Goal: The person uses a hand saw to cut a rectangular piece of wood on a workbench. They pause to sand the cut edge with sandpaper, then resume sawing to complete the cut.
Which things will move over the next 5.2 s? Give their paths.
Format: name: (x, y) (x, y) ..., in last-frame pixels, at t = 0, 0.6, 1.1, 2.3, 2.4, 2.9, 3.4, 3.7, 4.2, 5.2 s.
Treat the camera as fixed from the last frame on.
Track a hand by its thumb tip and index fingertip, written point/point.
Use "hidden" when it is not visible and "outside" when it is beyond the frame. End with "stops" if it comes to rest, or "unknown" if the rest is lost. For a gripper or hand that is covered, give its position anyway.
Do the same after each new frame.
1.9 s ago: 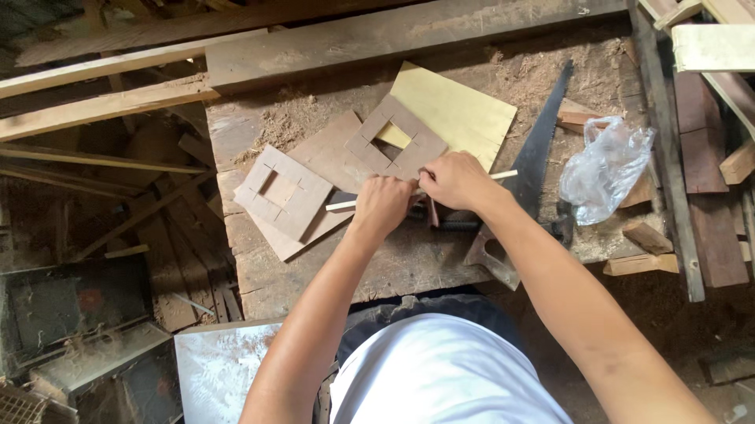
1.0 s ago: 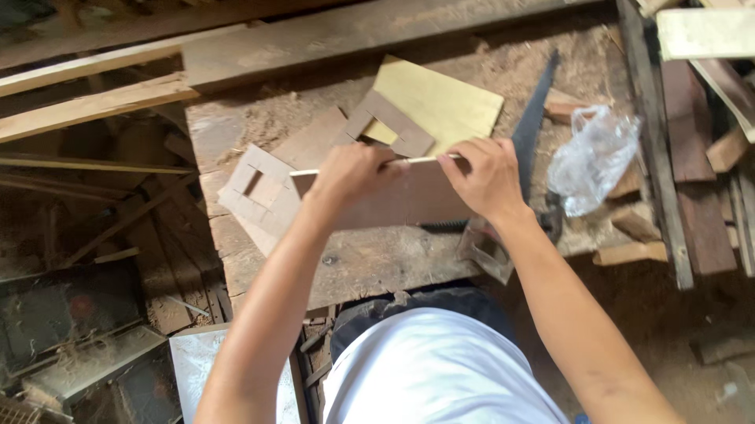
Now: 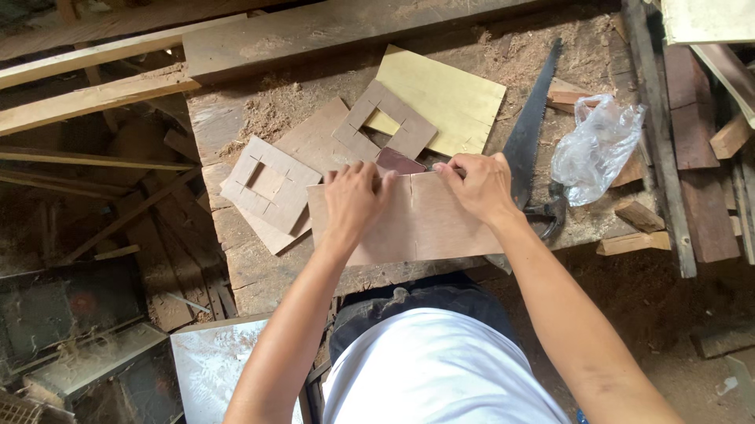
rectangular plywood board: (413, 217) (385, 234) (365, 249) (339, 282) (338, 283) (346, 274) (311, 294) (256, 328) (227, 343) (279, 267)
hand saw with wooden handle: (523, 148) (523, 148) (523, 148) (534, 162) (536, 163) (515, 169) (490, 166) (390, 182) (341, 202) (384, 203)
left hand: (397, 177)/(374, 175) (334, 184)/(300, 151) (323, 202)/(280, 181) (277, 284)/(278, 281) (276, 287)/(276, 284) (284, 275)/(285, 277) (242, 303)/(247, 298) (188, 345)/(193, 338) (163, 348)/(168, 342) (243, 233)/(236, 230)
right hand: (437, 165)/(453, 179) (402, 186)/(417, 191) (381, 201)/(397, 205) (454, 247)/(475, 230) (454, 245)/(477, 232) (430, 254)/(463, 240) (411, 263)/(428, 265) (327, 308)/(339, 305) (285, 318)/(292, 317) (320, 285)/(328, 284)

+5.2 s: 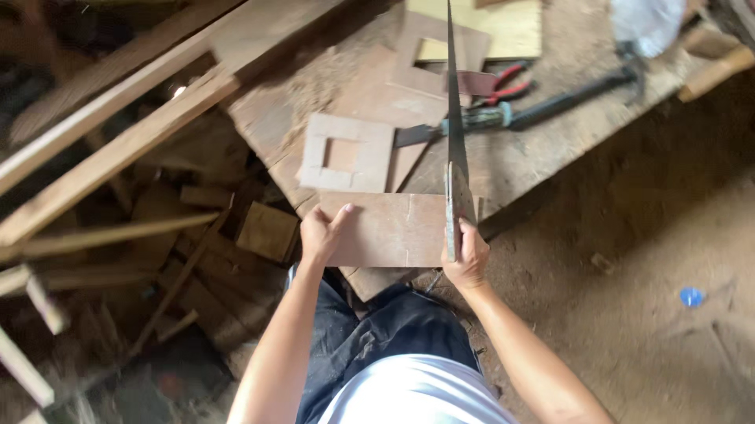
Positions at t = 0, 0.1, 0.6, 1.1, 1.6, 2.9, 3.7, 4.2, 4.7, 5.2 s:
rectangular plywood board: (398, 230) (398, 222) (397, 242) (416, 220) (449, 254) (451, 250) (492, 229) (491, 225) stops
hand saw with wooden handle: (455, 141) (473, 137) (527, 200) (513, 256) (519, 270) (521, 280) (544, 237) (546, 218) (541, 220) (528, 229)
left hand: (352, 207)/(338, 212) (357, 199)/(339, 207) (379, 199)/(362, 199) (394, 176)/(388, 167) (428, 202)/(421, 196) (420, 247)/(465, 226) (483, 232)/(500, 204) (479, 232)/(498, 210) stops
right hand: (449, 229)/(457, 223) (454, 228)/(465, 223) (457, 253)/(468, 258) (440, 288)/(447, 294) (465, 303)/(469, 311) (465, 313)/(468, 317) (496, 279)/(493, 279) (503, 255)/(492, 260) (502, 253)/(492, 255) (496, 259)/(483, 264)

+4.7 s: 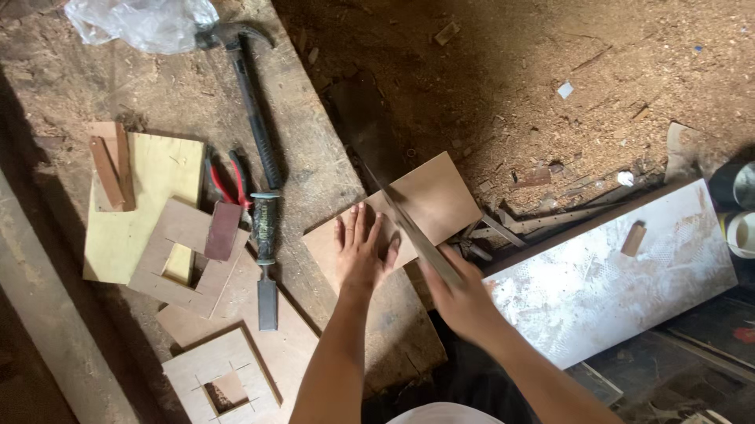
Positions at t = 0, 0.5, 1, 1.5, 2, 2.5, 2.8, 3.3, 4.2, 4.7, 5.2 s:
hand saw with wooden handle: (395, 210) (403, 225) (421, 251) (431, 263) (428, 263) (409, 217) (422, 248) (440, 275) (403, 211) (418, 206) (403, 209)
left hand: (395, 239)/(378, 209) (398, 240)/(381, 210) (396, 237)/(380, 207) (397, 238)/(379, 208) (398, 241)/(382, 210) (396, 238)/(381, 208) (395, 237)/(379, 207) (397, 236)/(380, 208) (399, 236)/(382, 208) (413, 268)/(391, 212) (406, 266)/(385, 213)
right hand: (425, 270)/(425, 273) (431, 279)/(433, 285) (450, 306)/(452, 302) (461, 334)/(462, 335) (460, 332)/(458, 331) (434, 275)/(434, 280) (450, 310)/(451, 314) (470, 346)/(468, 337) (424, 256)/(430, 265) (445, 260)/(443, 271) (425, 265)/(429, 275)

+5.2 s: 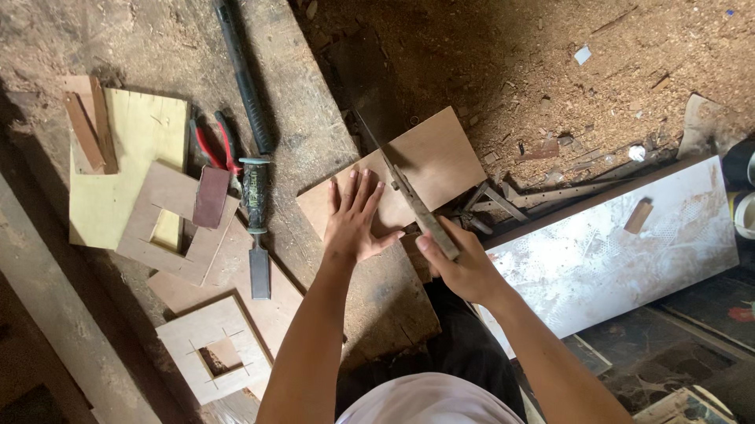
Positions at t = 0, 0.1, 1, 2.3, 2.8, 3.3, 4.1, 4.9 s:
rectangular plywood board: (390, 186) (393, 187) (400, 198) (384, 181) (390, 180) (389, 179) (390, 183) (394, 185)
hand saw with wooden handle: (399, 179) (405, 181) (412, 181) (390, 163) (417, 200) (431, 227) (398, 160) (412, 185)
right hand: (420, 240)/(424, 250) (431, 242)/(429, 249) (438, 236)/(439, 249) (406, 208)/(410, 221) (444, 259)/(445, 261) (464, 297)/(458, 290) (422, 211)/(419, 216) (430, 243)/(430, 252)

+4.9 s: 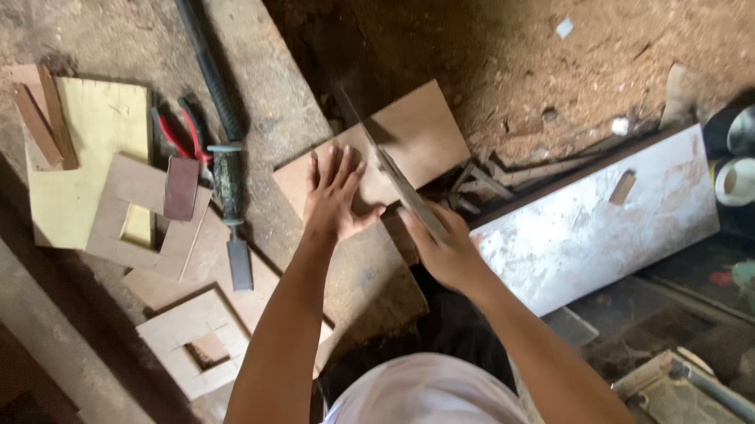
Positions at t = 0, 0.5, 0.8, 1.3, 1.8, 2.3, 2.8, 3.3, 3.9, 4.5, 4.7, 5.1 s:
rectangular plywood board: (372, 165) (372, 161) (375, 165) (378, 183) (384, 190) (384, 190) (383, 195) (381, 193) (382, 189) stops
hand saw with wooden handle: (386, 163) (382, 151) (420, 215) (387, 184) (403, 201) (429, 249) (430, 250) (404, 213) (404, 206) (398, 196) (440, 252) (389, 174)
left hand: (384, 212)/(360, 160) (384, 215)/(364, 161) (389, 220)/(369, 165) (393, 241)/(376, 186) (397, 241)/(378, 188) (394, 239)/(378, 189) stops
right hand: (407, 222)/(408, 231) (392, 200)/(393, 207) (440, 270)/(436, 267) (394, 231)/(387, 203) (434, 256)/(427, 230) (456, 308)/(451, 276) (458, 309)/(452, 277) (424, 271)/(418, 243) (419, 260)/(417, 228) (410, 244)/(403, 220) (474, 327)/(465, 292) (401, 217)/(393, 194)

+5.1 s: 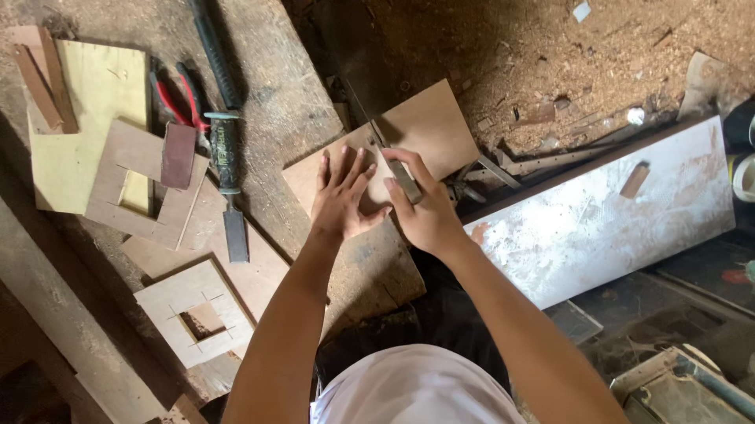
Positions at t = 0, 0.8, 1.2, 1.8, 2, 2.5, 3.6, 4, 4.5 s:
rectangular plywood board: (377, 164) (377, 156) (375, 152) (378, 153) (376, 153) (379, 158) (380, 159) (386, 184) (385, 181)
hand saw with wooden handle: (381, 141) (383, 142) (408, 185) (440, 232) (396, 165) (433, 221) (392, 153) (430, 226) (423, 234)
left hand: (390, 214)/(373, 167) (390, 208)/(369, 158) (388, 205)/(367, 156) (388, 206)/(368, 160) (389, 208)/(369, 159) (391, 208)/(371, 161) (392, 212)/(374, 164) (393, 235)/(381, 185) (393, 233)/(380, 186)
right hand: (392, 187)/(385, 162) (384, 183)/(381, 167) (424, 238)/(421, 208) (471, 301)/(466, 268) (415, 213)/(410, 190) (466, 286)/(463, 260) (406, 202)/(402, 180) (457, 280)/(454, 249) (441, 300)/(438, 267)

